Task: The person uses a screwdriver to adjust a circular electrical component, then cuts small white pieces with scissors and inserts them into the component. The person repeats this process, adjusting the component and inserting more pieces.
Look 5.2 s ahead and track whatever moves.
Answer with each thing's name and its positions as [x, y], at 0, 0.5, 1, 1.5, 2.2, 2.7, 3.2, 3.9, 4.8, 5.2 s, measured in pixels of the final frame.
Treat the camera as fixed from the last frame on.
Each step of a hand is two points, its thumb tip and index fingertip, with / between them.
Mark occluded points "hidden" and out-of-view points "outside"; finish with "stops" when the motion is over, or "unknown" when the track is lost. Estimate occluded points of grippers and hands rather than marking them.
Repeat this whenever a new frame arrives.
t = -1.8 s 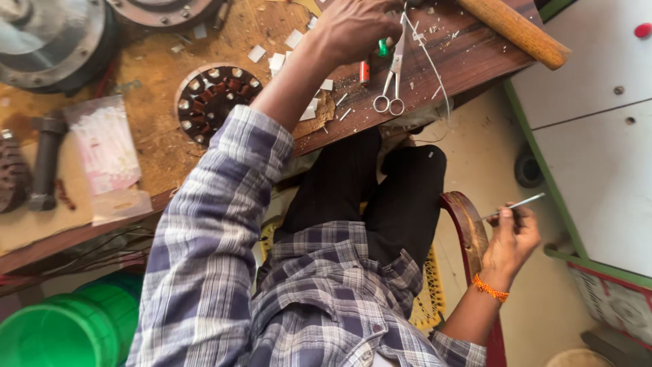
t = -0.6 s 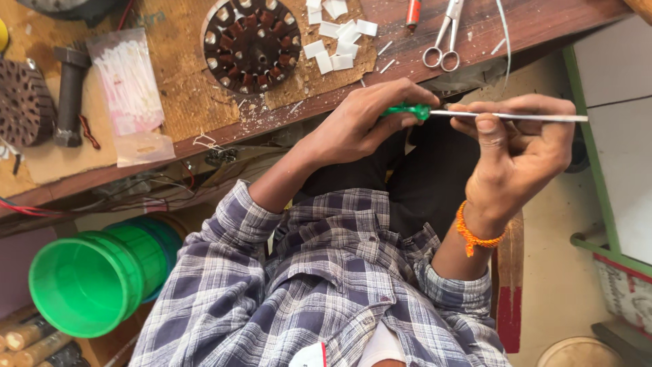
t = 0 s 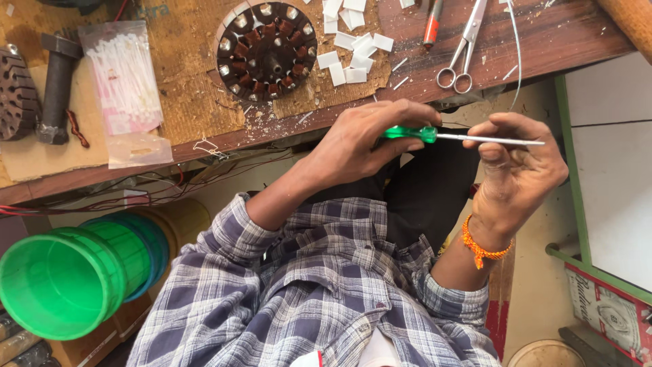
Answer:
green screwdriver handle: [410, 134] [403, 142] [409, 158] [426, 140] [509, 102] [414, 56] [362, 62] [383, 76] [344, 47] [394, 35]
metal screwdriver shaft: [491, 140] [464, 145] [455, 155] [444, 138] [433, 120] [344, 68] [308, 73] [312, 76] [319, 66] [322, 63]
round copper-wound stator: [266, 50] [266, 50] [266, 50] [266, 50] [288, 53] [303, 73] [300, 82] [312, 73] [287, 66] [286, 70]
left hand: [420, 149]/[434, 120] [411, 152]/[418, 131] [422, 175]/[452, 98] [404, 139]/[460, 96] [285, 71]/[264, 41] [300, 94]/[280, 61] [311, 98]/[291, 55] [318, 90]/[299, 54] [292, 80]/[282, 35] [288, 81]/[271, 45]
right hand: [486, 146]/[493, 125] [442, 142]/[448, 143] [457, 156]/[476, 121] [424, 143]/[429, 100] [461, 124]/[542, 84] [380, 63]/outside [329, 70]/[369, 31] [353, 83]/[421, 42] [321, 56]/[368, 14] [367, 46]/outside

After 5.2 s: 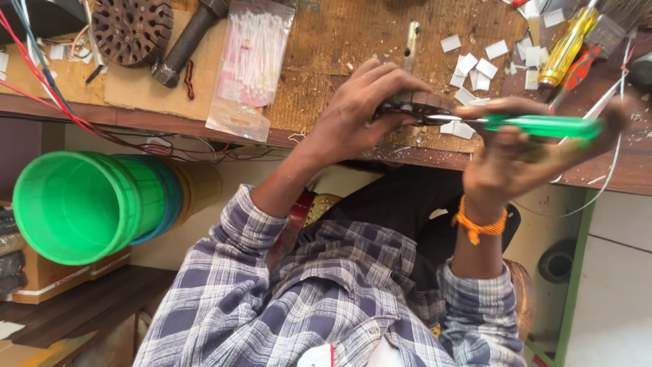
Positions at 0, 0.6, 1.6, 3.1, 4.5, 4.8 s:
green screwdriver handle: [542, 126] [514, 113] [612, 57] [606, 18] stops
metal screwdriver shaft: [455, 119] [448, 114] [595, 106] [578, 66] stops
round copper-wound stator: [413, 108] [410, 110] [416, 112] [409, 115] [397, 79] [391, 85]
left hand: [414, 121]/[419, 86] [408, 132]/[419, 90] [413, 121]/[420, 100] [408, 123]/[428, 97] [399, 86]/outside [328, 79]/[273, 43]
right hand: [514, 127]/[609, 114] [480, 116]/[555, 100] [592, 76]/[625, 45] [427, 131]/[419, 94] [465, 46]/[464, 41] [477, 45]/[484, 48]

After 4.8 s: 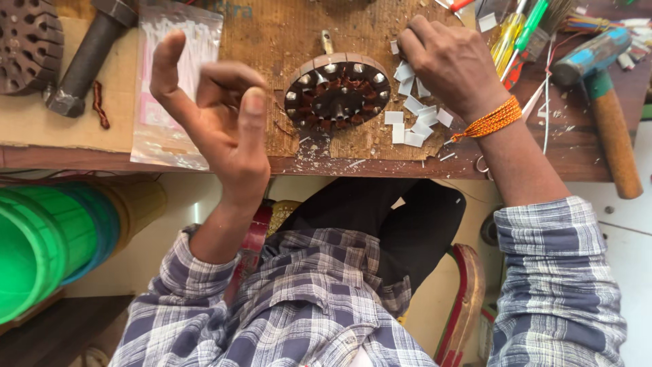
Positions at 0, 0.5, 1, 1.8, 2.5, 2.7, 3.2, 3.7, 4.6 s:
steel scissors: [532, 104] [532, 104] [532, 104] [537, 155] [487, 239] [433, 234] [428, 235] [424, 227] [520, 241]
small white insulation piece: hidden [437, 184] [420, 213] [397, 224] [423, 206] [428, 203] [421, 197] [418, 192] [408, 210]
left hand: [266, 95]/[193, 57] [424, 186]/[427, 155] [414, 212]/[410, 204] [396, 229]/[402, 228] [417, 200]/[423, 196] [426, 194]/[429, 191] [422, 188]/[421, 188] [420, 183]/[418, 183] [404, 216]/[413, 201]
right hand: [415, 44]/[422, 47] [448, 179]/[445, 181] [420, 217]/[421, 208] [480, 174]/[486, 169] [408, 246]/[407, 224] [386, 279]/[379, 240] [385, 285]/[374, 249] [381, 278]/[376, 250] [428, 238]/[438, 208]

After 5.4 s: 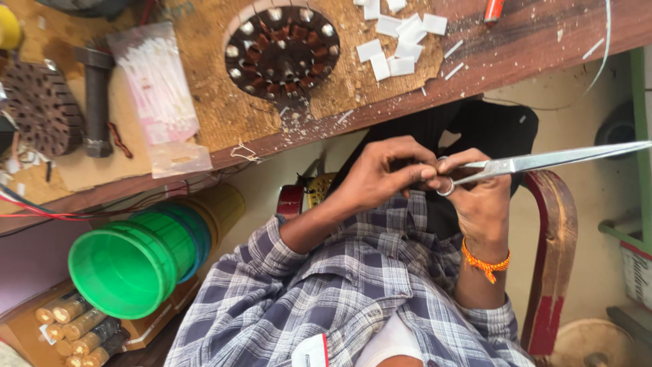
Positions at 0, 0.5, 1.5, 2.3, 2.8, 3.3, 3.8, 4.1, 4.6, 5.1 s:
steel scissors: [520, 164] [510, 108] [426, 166] [434, 162] [438, 156] [584, 165] [565, 171] [544, 175] [408, 190] [411, 184]
small white insulation piece: [436, 170] [430, 156] [416, 123] [419, 124] [422, 121] [450, 129] [455, 162] [454, 187] [416, 158] [414, 161]
left hand: [431, 171]/[435, 170] [414, 154]/[425, 136] [412, 115]/[418, 106] [417, 113]/[420, 106] [420, 110]/[421, 109] [434, 130]/[433, 125] [449, 166]/[448, 160] [445, 181]/[456, 169] [410, 149]/[412, 147] [412, 151]/[412, 152]
right hand: [430, 178]/[445, 164] [424, 134]/[447, 125] [414, 236]/[399, 193] [421, 237]/[411, 194] [425, 225]/[416, 189] [481, 197]/[491, 150] [456, 170]/[479, 158] [455, 189]/[469, 171] [397, 256]/[377, 210] [399, 251]/[387, 214]

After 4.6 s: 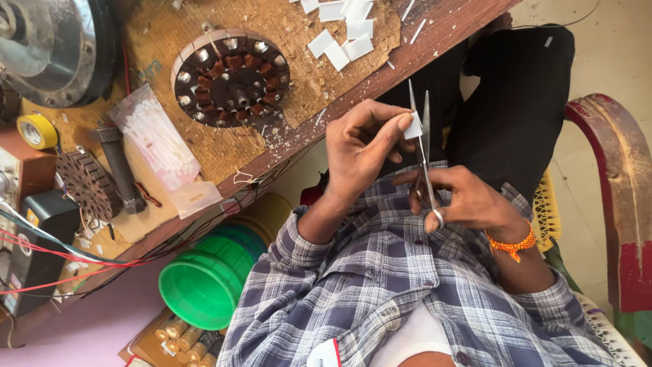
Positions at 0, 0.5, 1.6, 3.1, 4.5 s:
steel scissors: [423, 158] [423, 153] [547, 150] [440, 148] outside
small white insulation piece: [413, 125] [411, 130] [437, 156] [419, 112] [418, 142]
left hand: [403, 118]/[406, 114] [404, 120]/[406, 120] [440, 151]/[420, 90] [412, 109]/[418, 101] [408, 145]/[413, 134]
right hand: [425, 232]/[399, 187] [427, 226]/[410, 189] [466, 176]/[484, 135] [448, 221]/[438, 182] outside

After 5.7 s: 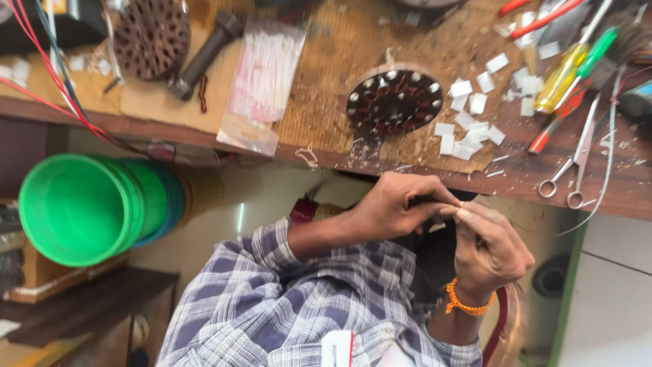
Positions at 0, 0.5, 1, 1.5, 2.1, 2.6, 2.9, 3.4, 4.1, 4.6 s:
round copper-wound stator: [394, 100] [394, 100] [394, 100] [394, 100] [394, 100] [394, 100] [394, 100] [394, 100] [405, 107] [418, 127]
small white insulation piece: [453, 210] [447, 192] [440, 173] [438, 194] [436, 221] [425, 218] [413, 231] [400, 227] [465, 178] [442, 136]
left hand: [448, 209]/[451, 202] [415, 177]/[422, 162] [431, 174]/[435, 158] [432, 195]/[435, 179] [430, 224]/[427, 213] [415, 220]/[418, 207] [406, 245]/[415, 220] [383, 230]/[394, 227] [401, 115]/[402, 79] [422, 141]/[424, 78]
right hand: [455, 206]/[466, 207] [430, 171]/[438, 169] [442, 177]/[458, 169] [440, 184]/[450, 184] [435, 217]/[445, 214] [420, 216]/[433, 213] [423, 226]/[424, 220] [406, 225]/[405, 221] [464, 170]/[475, 172] [446, 139]/[449, 137]

